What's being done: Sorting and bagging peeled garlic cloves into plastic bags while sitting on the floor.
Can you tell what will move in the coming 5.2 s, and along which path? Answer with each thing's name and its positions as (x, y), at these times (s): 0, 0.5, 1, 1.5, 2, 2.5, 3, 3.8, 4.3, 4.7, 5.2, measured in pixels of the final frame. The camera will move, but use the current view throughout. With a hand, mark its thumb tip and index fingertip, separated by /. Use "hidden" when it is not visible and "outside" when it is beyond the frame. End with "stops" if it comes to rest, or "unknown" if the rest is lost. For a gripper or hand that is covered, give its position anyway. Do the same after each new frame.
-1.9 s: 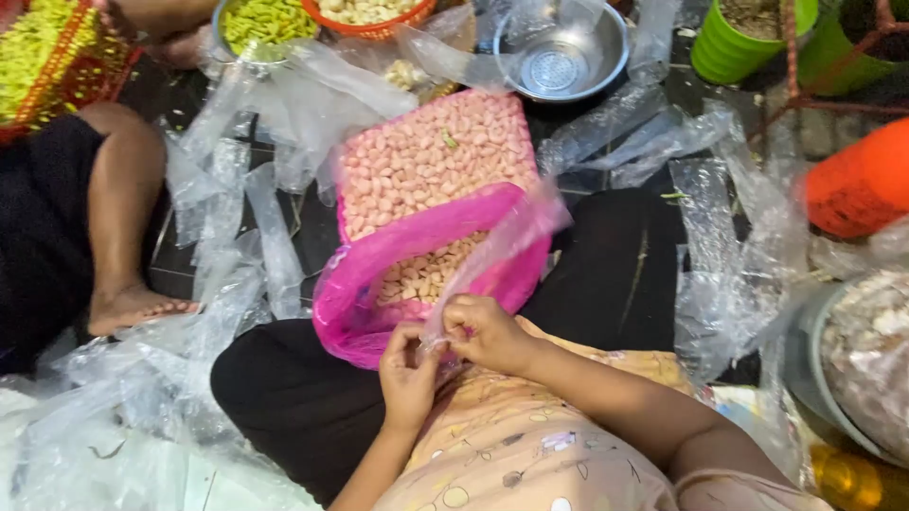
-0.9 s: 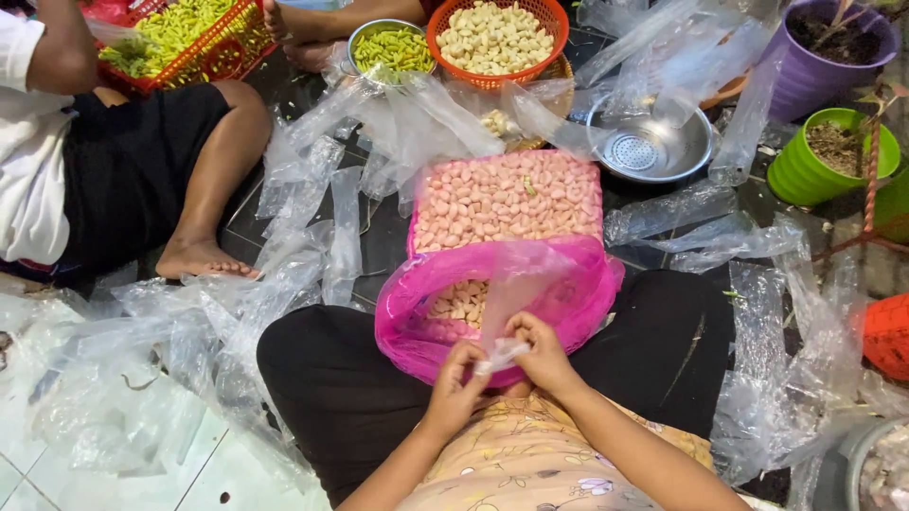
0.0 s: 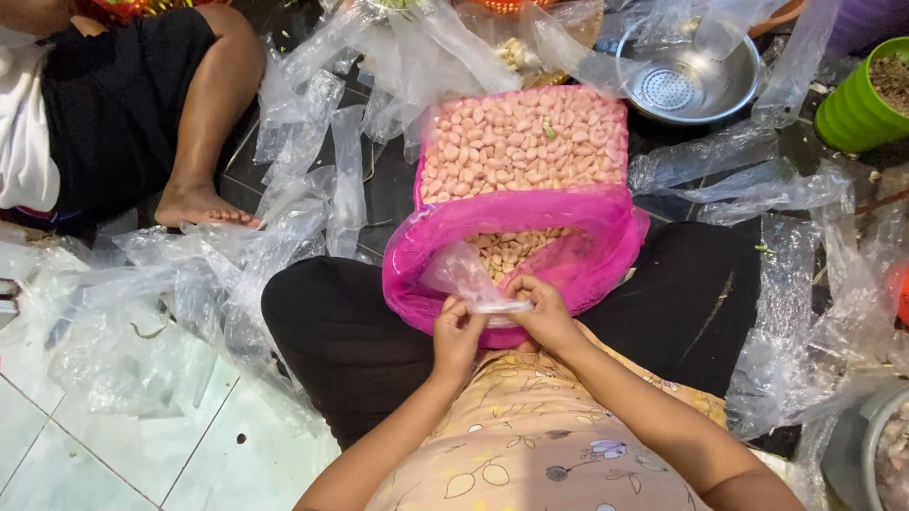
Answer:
small clear plastic bag: (480, 291) (494, 306) (485, 307) (504, 324) (487, 315) (462, 291) (475, 269) (475, 268) (480, 273) stops
handful of peeled garlic cloves: hidden hidden hidden hidden hidden hidden (513, 258) (511, 259) (505, 251) (490, 271) (479, 273)
left hand: (487, 309)/(485, 314) (476, 307)/(480, 306) (476, 313)/(464, 304) (500, 361)/(499, 352) (484, 350)/(495, 337) (460, 329)/(466, 318) (480, 294)/(483, 282) (488, 295)/(496, 290) stops
right hand: (498, 311)/(504, 293) (496, 329)/(494, 300) (503, 314)/(487, 310) (494, 302)/(486, 288) (434, 272)/(450, 273) (470, 268)/(461, 264) (508, 238)/(519, 246) (512, 228)/(505, 238) (480, 237)/(483, 251) (498, 230)/(500, 230) (494, 250)/(459, 246)

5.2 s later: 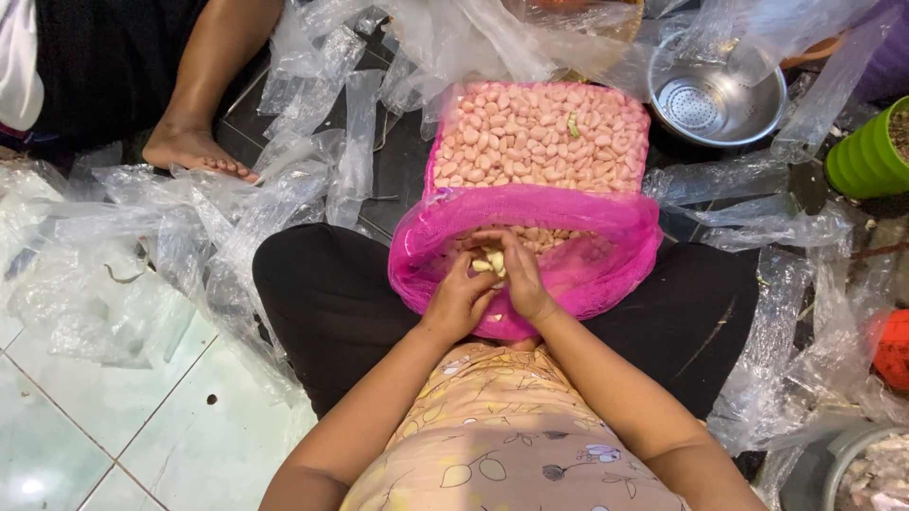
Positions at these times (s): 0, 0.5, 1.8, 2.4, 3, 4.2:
small clear plastic bag: (487, 267) (491, 260) (466, 248) (468, 246) (480, 250) (470, 254)
left hand: (494, 290)/(500, 283) (490, 286)/(500, 277) (467, 268)/(468, 255) (468, 267)/(470, 254) (476, 275)/(480, 259) (483, 280)/(487, 269)
right hand: (513, 244)/(474, 234) (513, 243)/(505, 234) (477, 271)/(486, 237) (486, 271)/(496, 243) (508, 229)/(516, 246) (467, 253)/(476, 240)

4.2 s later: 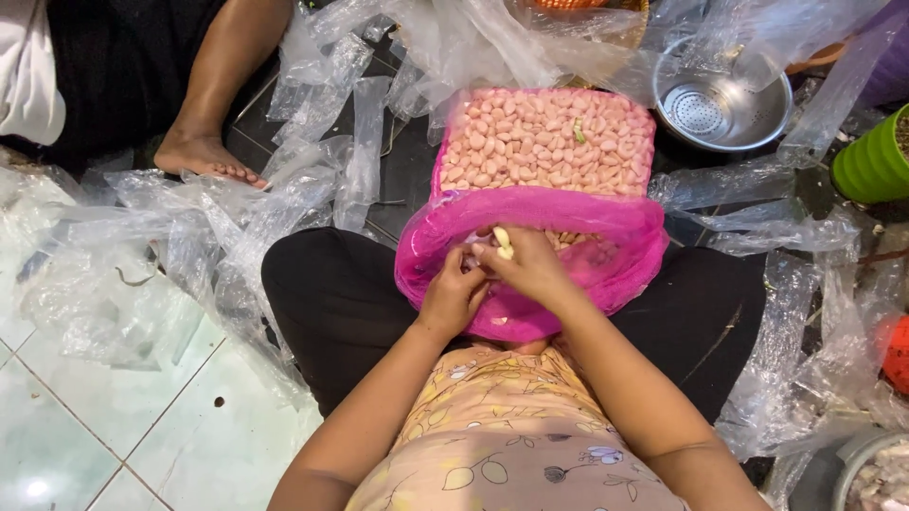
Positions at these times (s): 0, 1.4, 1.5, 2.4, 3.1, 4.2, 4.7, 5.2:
left hand: (488, 283)/(492, 272) (483, 272)/(484, 264) (475, 266)/(476, 260) (484, 271)/(483, 264) (476, 268)/(479, 259) (487, 276)/(487, 267) (482, 273)/(484, 266) (488, 311)/(454, 257)
right hand: (473, 256)/(482, 244) (501, 247)/(496, 234) (506, 299)/(512, 281) (504, 258)/(502, 250) (499, 275)/(505, 258) (505, 256)/(502, 235) (495, 252)/(484, 238) (499, 279)/(506, 281)

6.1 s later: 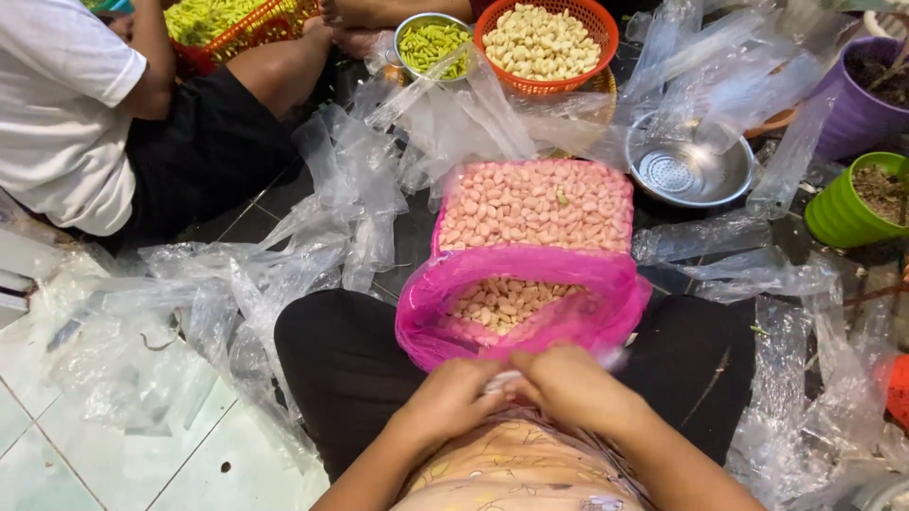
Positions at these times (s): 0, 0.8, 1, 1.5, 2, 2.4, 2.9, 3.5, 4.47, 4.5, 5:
small clear plastic bag: (503, 382) (477, 333) (489, 360) (486, 363) (492, 375) (485, 368) (482, 347) (486, 355) (550, 187) (554, 178) (572, 123)
left hand: (508, 396)/(508, 379) (477, 370)/(465, 371) (465, 374)/(472, 353) (477, 394)/(487, 380) (484, 381)/(482, 380) (469, 363)/(473, 356) (470, 346)/(468, 330) (479, 345)/(477, 340) (495, 405)/(493, 345) (493, 405)/(493, 347) (478, 332)/(488, 324)
right hand: (511, 389)/(519, 375) (490, 364)/(509, 359) (490, 369)/(485, 355) (476, 351)/(472, 348) (484, 360)/(479, 349) (472, 369)/(475, 350) (479, 345)/(477, 340) (486, 341)/(480, 336) (607, 187)/(562, 185) (614, 181)/(571, 179) (529, 360)/(510, 297)

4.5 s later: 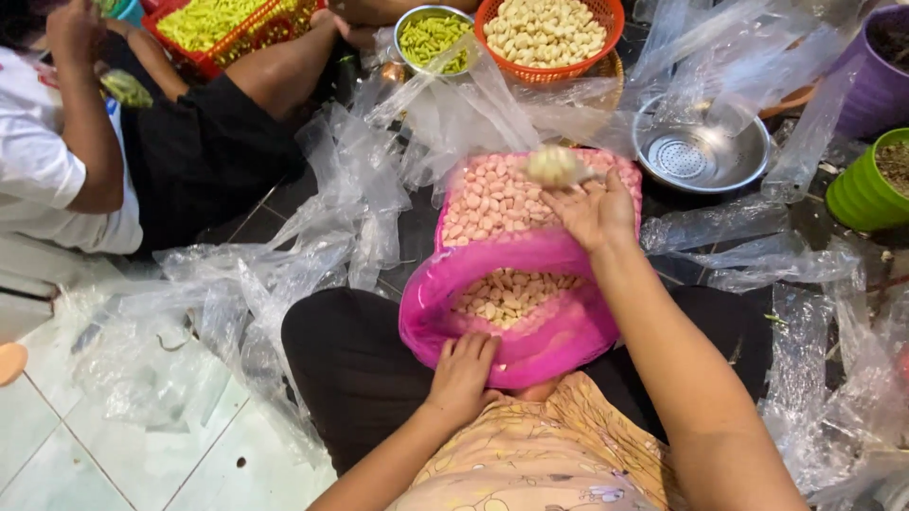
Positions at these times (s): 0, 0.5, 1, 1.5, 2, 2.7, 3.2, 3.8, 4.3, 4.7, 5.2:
pink mesh sack of garlic: (523, 255) (534, 247) (544, 227) (553, 225) (570, 235) (555, 242) (558, 247) (553, 234) (549, 234) (554, 237) (545, 253)
small clear plastic bag: (557, 168) (573, 111) (573, 111) hidden hidden hidden hidden hidden hidden hidden hidden
bunch of empty clear plastic bags: (347, 204) (347, 204) (347, 204) (347, 204) (347, 204) (347, 204) (305, 229) (264, 250) (258, 261) stops
left hand: (498, 399)/(497, 341) (484, 326)/(494, 317) (497, 283)/(509, 262) (527, 276)/(548, 246) (518, 260)/(526, 252) (422, 183)/(397, 120) (348, 216)/(343, 194) (326, 269)/(305, 239) (457, 263)/(455, 249) (501, 299)/(510, 271) (349, 225)/(339, 211)
right hand: (617, 169)/(574, 169) (533, 352)/(513, 290) (553, 284)/(554, 278) (590, 267)/(592, 247) (621, 284)/(622, 291) (631, 287)/(628, 277) (623, 291)/(632, 274) (611, 272)/(607, 288) (598, 272)/(600, 286) (593, 291)/(603, 306) (561, 380)/(565, 360)

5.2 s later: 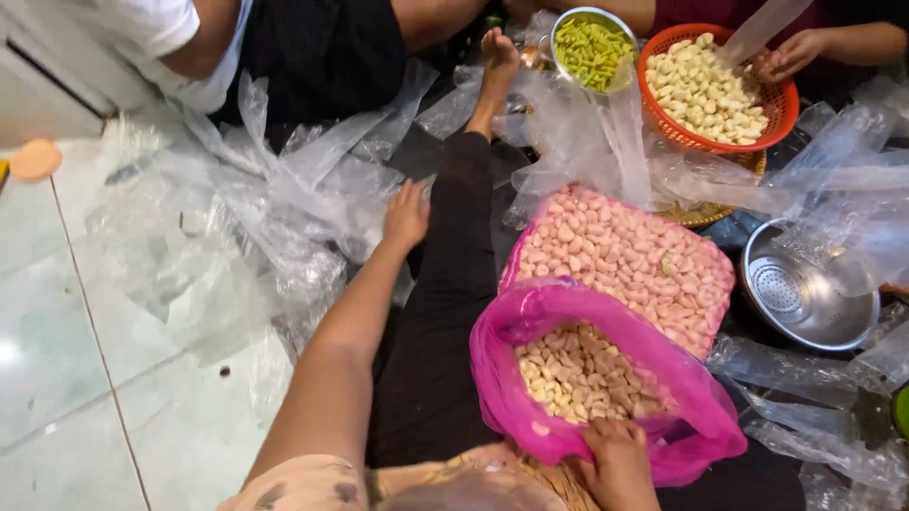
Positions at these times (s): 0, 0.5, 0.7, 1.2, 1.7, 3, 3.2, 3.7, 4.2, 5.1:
small clear plastic bag: hidden hidden hidden hidden hidden (631, 435) (580, 408) (573, 402) (556, 403) (565, 423)
left hand: (427, 201)/(423, 181) (433, 206)/(434, 195) (519, 361)/(536, 346) (566, 474)/(579, 443) (542, 470)/(557, 440) (574, 461)/(568, 459) (534, 413)/(555, 389) (551, 416)/(561, 395) (539, 390)/(542, 367) (562, 438)/(568, 415)
right hand: (568, 462)/(580, 444) (556, 439)/(561, 426) (551, 484)/(547, 464) outside outside (587, 420)/(593, 407) (557, 446)/(559, 412) (567, 434)/(587, 414) (552, 437)/(569, 412) (573, 424)/(570, 421)

